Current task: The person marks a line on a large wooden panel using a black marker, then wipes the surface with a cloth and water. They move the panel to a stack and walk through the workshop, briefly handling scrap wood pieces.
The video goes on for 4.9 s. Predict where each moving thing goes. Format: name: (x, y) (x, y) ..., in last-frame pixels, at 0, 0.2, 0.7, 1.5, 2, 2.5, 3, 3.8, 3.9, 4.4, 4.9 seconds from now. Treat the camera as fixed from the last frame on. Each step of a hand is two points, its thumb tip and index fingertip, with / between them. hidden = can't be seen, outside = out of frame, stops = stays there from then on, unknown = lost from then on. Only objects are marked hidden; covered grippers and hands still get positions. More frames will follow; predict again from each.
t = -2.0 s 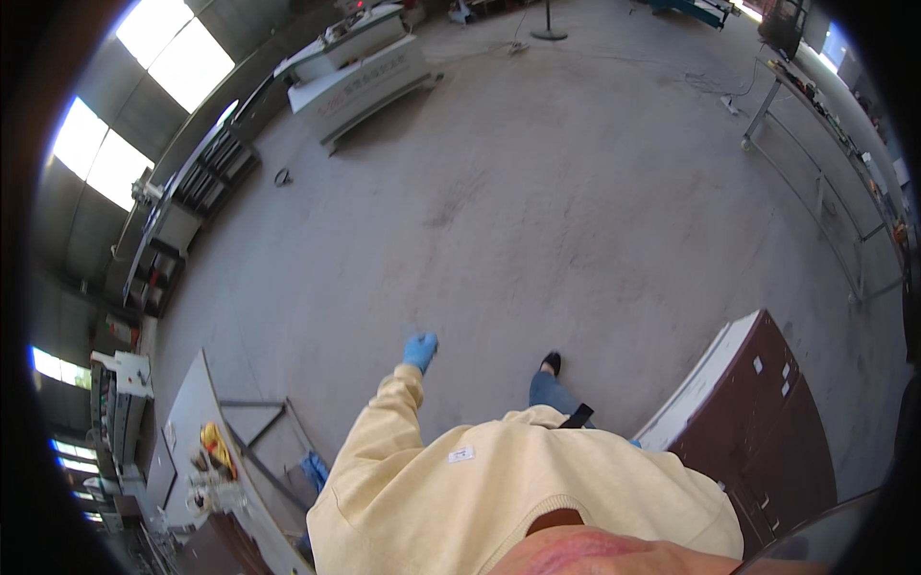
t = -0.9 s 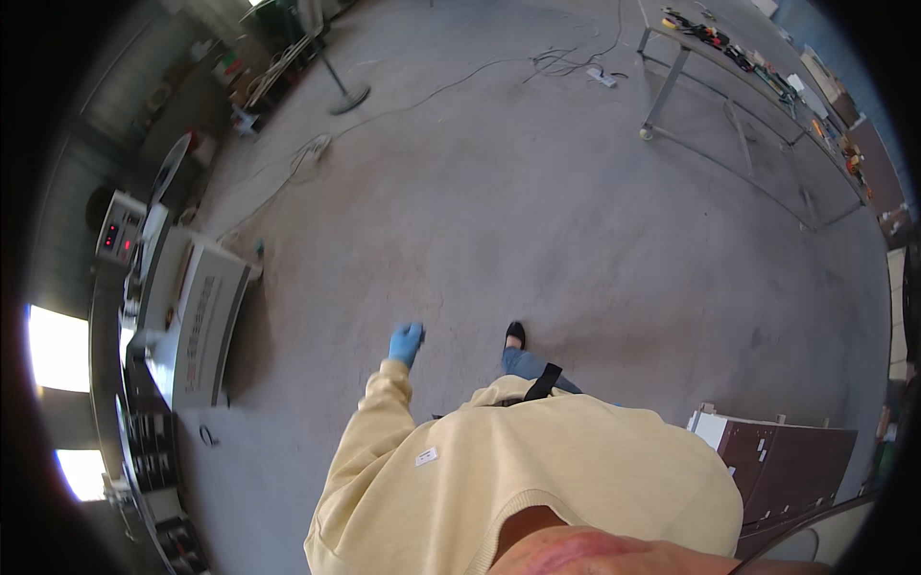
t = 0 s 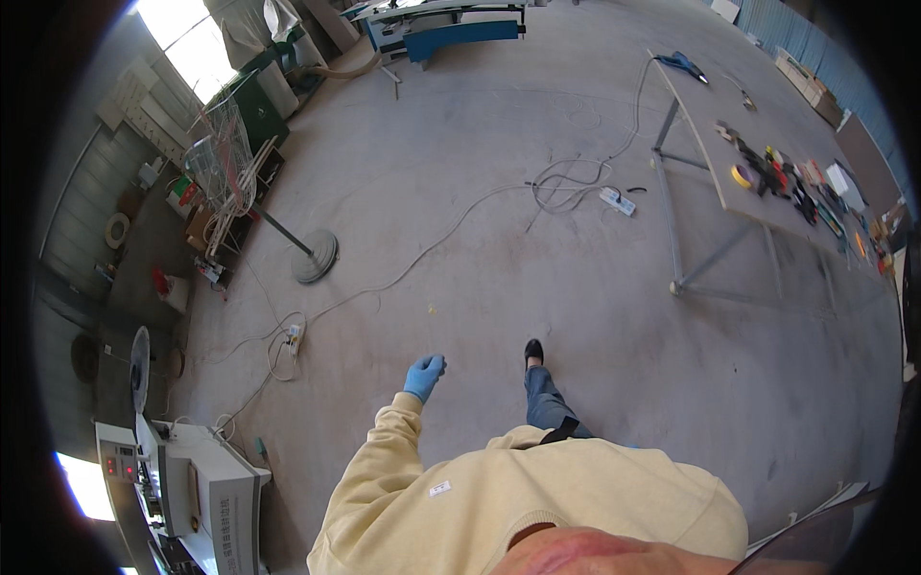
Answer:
left hand: (438, 358)/(443, 360) (419, 325)/(425, 331) (400, 280)/(396, 285) (371, 130)/(372, 133) (379, 101)/(379, 102) (404, 73)/(405, 78) (463, 63)/(462, 65) (544, 54)/(541, 58) (562, 52)/(559, 56) (587, 50)/(585, 54) (613, 51)/(611, 54)
right hand: (609, 451)/(615, 454) (589, 377)/(597, 382) (493, 174)/(495, 180) (461, 124)/(465, 130) (444, 99)/(447, 105) (437, 109)/(437, 117) (491, 105)/(490, 112) (564, 77)/(563, 84) (576, 71)/(575, 78) (615, 49)/(615, 54) (631, 57)/(630, 64)

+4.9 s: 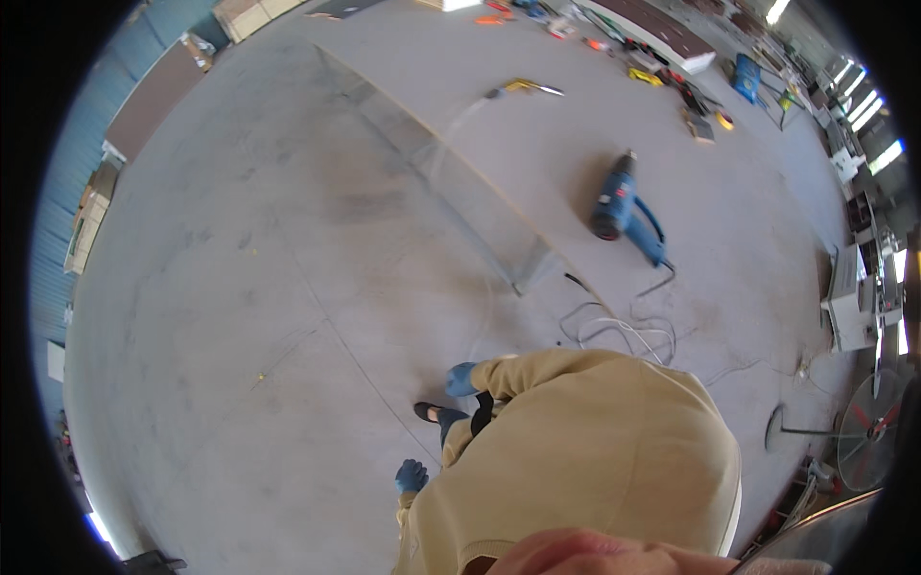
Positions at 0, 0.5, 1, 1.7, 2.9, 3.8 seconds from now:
left hand: (405, 460)/(410, 461) (315, 467)/(322, 468) (256, 454)/(260, 456) (225, 513)/(231, 511) outside outside
right hand: (448, 396)/(450, 391) (420, 360)/(432, 356) (251, 339)/(259, 336) (222, 391)/(228, 386) (198, 544)/(198, 538) outside

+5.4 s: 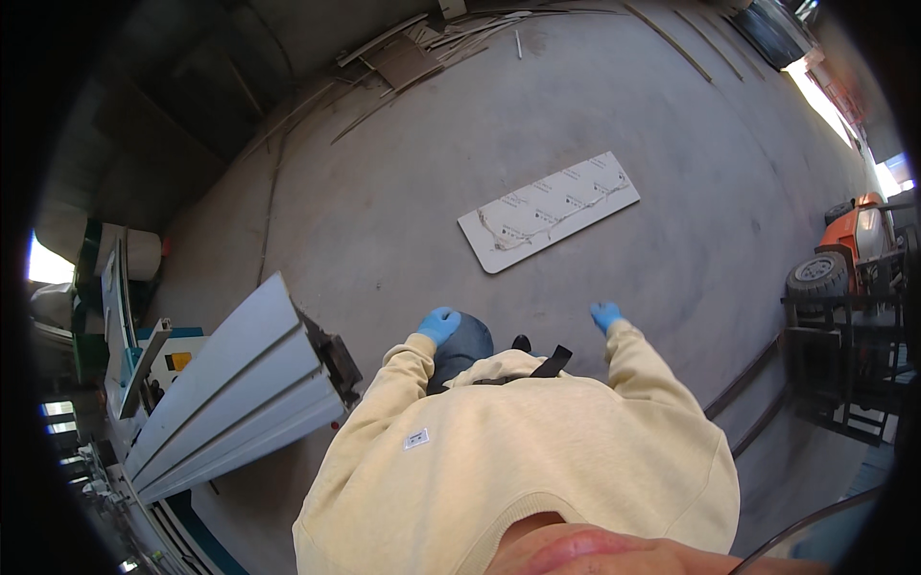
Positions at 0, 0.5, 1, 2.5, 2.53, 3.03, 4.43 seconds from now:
small wooden block: hidden hidden hidden (423, 31) (423, 31) (423, 31) (380, 55)
left hand: (465, 311)/(463, 313) (362, 216)/(364, 220) (370, 111)/(370, 111) (360, 39)/(357, 45) (360, 40)/(356, 46) (362, 43)/(359, 45) (326, 63)/(320, 61)
right hand: (599, 304)/(601, 309) (511, 206)/(516, 213) (498, 124)/(502, 134) (437, 21)/(440, 27) (436, 22)/(439, 27) (424, 36)/(429, 36) (386, 59)/(385, 56)

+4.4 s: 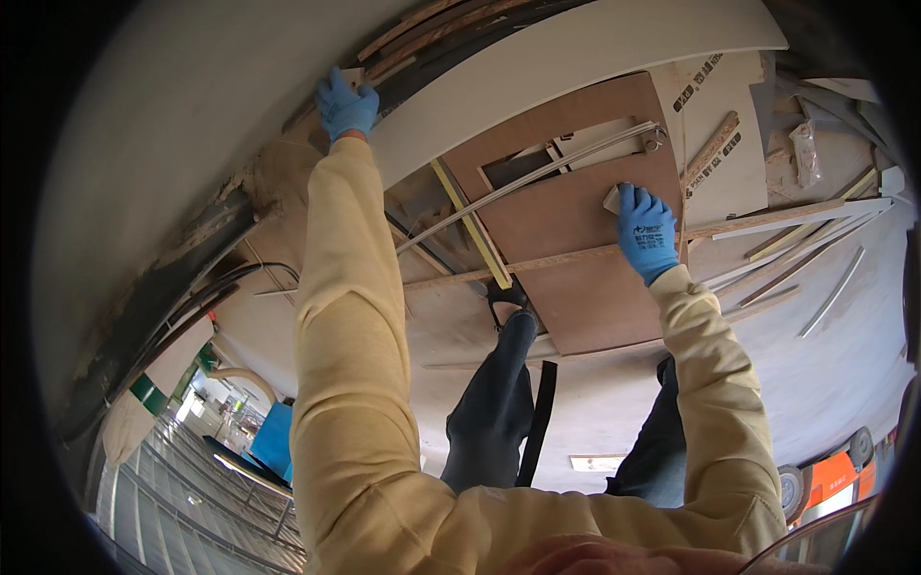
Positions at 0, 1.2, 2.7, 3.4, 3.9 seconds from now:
small wooden block: (614, 201) (616, 200) outside outside outside
small wooden block: (351, 79) (368, 88) outside outside outside
left hand: (366, 88)/(337, 69) (374, 106)/(350, 85) outside outside outside
right hand: (628, 213)/(628, 184) (624, 207)/(624, 190) outside outside outside

